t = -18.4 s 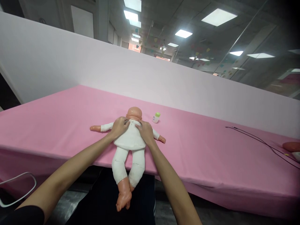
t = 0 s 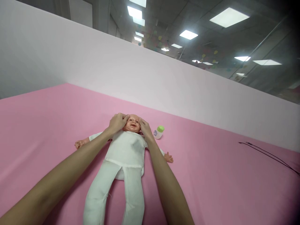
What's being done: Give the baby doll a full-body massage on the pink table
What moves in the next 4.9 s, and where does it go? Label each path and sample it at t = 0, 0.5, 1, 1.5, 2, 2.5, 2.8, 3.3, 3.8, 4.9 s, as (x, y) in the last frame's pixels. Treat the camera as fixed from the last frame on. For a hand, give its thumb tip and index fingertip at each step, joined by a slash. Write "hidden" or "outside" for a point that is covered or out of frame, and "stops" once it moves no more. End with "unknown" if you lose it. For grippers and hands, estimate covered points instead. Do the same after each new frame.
left hand: (130, 115)/(128, 124) (130, 116)/(126, 124) (131, 116)/(127, 124) (133, 131)/(135, 120) (133, 131)/(134, 120) (133, 127)/(131, 124) (130, 127)/(129, 125) (129, 124)/(133, 123) (91, 148)/(92, 143) (118, 146)/(122, 145)
right hand: (139, 117)/(134, 119) (139, 118)/(135, 120) (138, 117)/(134, 121) (133, 131)/(132, 117) (133, 132)/(134, 117) (133, 131)/(134, 117) (135, 130)/(135, 117) (135, 130)/(136, 118) (166, 148)/(168, 153) (141, 156)/(135, 150)

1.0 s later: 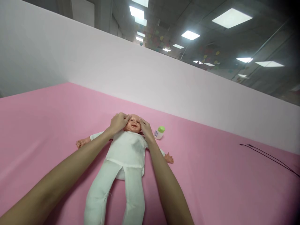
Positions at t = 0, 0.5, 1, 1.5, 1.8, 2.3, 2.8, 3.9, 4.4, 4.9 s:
left hand: (132, 116)/(128, 124) (134, 131)/(136, 120) (134, 131)/(135, 120) (134, 128)/(132, 124) (131, 127)/(130, 125) (130, 124)/(134, 123) (93, 148)/(93, 142) (119, 146)/(123, 145) (106, 129)/(104, 127) (112, 136)/(112, 132)
right hand: (139, 117)/(135, 121) (134, 131)/(133, 117) (134, 132)/(136, 117) (134, 131)/(135, 117) (136, 130)/(136, 117) (136, 130)/(137, 118) (166, 148)/(169, 154) (141, 156)/(136, 150) (161, 147)/(163, 140) (152, 150)/(153, 142)

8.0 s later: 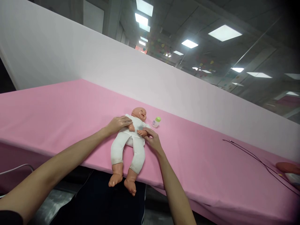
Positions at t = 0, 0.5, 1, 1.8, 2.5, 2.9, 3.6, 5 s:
left hand: (128, 125)/(132, 125) (117, 113)/(117, 113) (127, 120)/(129, 118) (136, 111)/(136, 107) unknown
right hand: (143, 135)/(143, 129) (160, 128)/(160, 127) (149, 131)/(150, 126) (167, 128)/(167, 127) (156, 121)/(158, 116) (148, 114)/(156, 105) (140, 119)/(145, 108) (163, 133)/(165, 139)

